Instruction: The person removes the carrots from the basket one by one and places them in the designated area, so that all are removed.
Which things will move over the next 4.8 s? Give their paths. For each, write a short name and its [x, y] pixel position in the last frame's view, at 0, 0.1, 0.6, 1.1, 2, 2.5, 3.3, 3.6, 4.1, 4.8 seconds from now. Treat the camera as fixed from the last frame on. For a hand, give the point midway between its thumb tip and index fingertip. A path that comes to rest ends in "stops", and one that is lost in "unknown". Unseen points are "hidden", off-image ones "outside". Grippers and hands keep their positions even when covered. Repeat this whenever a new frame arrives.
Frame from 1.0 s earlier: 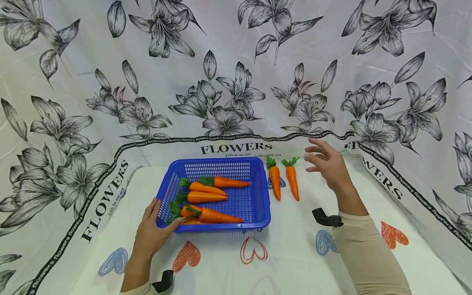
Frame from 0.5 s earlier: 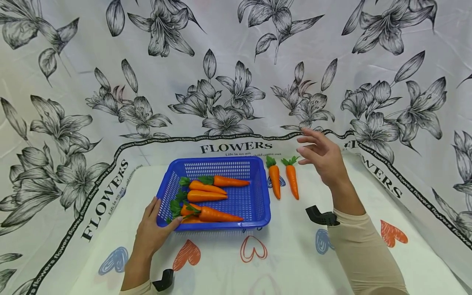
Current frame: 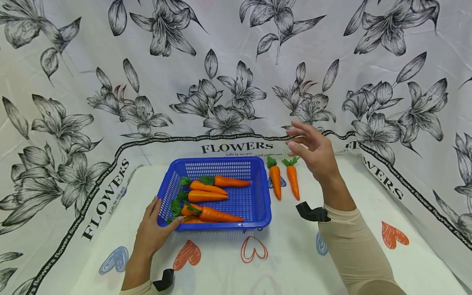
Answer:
right hand: [288, 134] [284, 132] [266, 129] [248, 131] [225, 144] [219, 152] [213, 164] [213, 170] [213, 177] [213, 183]

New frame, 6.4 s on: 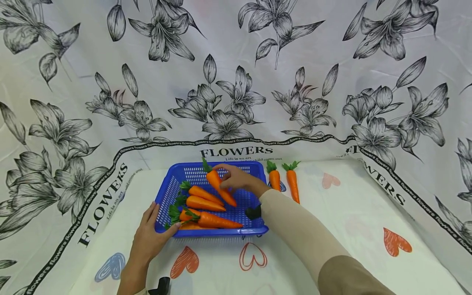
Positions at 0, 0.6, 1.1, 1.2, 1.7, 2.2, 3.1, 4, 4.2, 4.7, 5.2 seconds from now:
orange toy carrot with green leaves: [219, 185] [223, 180] [224, 177] [225, 176] [228, 174] [239, 172] [271, 170] [292, 163] [296, 162] [303, 162] [310, 162]
right hand: [210, 180] [215, 172] [217, 167] [218, 166] [223, 163] [235, 161] [270, 158] [292, 152] [296, 151] [303, 151] [310, 152]

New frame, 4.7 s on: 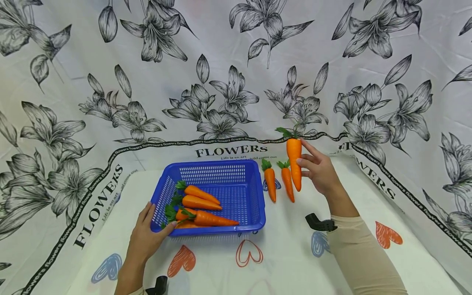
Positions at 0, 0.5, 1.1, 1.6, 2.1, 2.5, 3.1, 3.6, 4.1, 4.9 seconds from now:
orange toy carrot with green leaves: [295, 159] [297, 160] [304, 164] [307, 168] [305, 175] [304, 179] [307, 183] [309, 183] stops
right hand: [295, 149] [302, 149] [306, 153] [306, 158] [304, 166] [302, 170] [303, 176] [304, 177] stops

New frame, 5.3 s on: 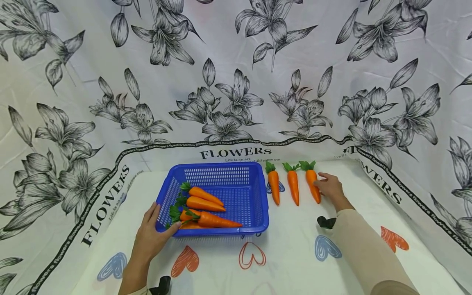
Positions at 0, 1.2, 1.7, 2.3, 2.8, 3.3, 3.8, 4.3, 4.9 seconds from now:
right hand: [314, 179] [329, 150] [330, 146] [321, 139] [303, 136] [277, 140] [258, 143] [239, 148] [222, 159]

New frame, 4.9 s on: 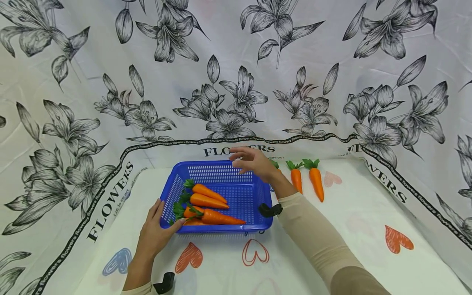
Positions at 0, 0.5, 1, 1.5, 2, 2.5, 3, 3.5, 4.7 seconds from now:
large orange toy carrot with green leaves: [219, 218] [219, 218] [219, 218] [219, 218] [218, 218] [220, 219] [220, 218] [218, 205] [217, 182]
right hand: [226, 157] [215, 167] [205, 186] [204, 204] [204, 213] [209, 220] [207, 216] [205, 200] [208, 173]

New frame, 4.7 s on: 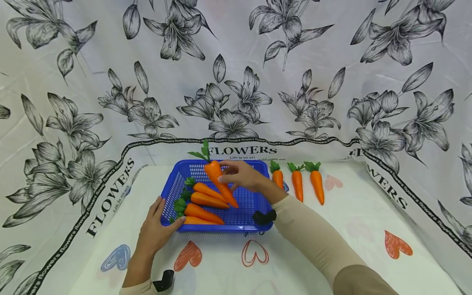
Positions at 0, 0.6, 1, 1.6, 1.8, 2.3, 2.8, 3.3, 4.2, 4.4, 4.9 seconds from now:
large orange toy carrot with green leaves: [221, 182] [233, 183] [248, 180] [268, 174] [276, 170] [292, 166] [310, 162] [322, 160] [339, 159] [341, 161] [341, 167]
right hand: [211, 172] [225, 170] [241, 167] [264, 160] [272, 158] [290, 153] [309, 149] [321, 148] [338, 149] [341, 151] [341, 158]

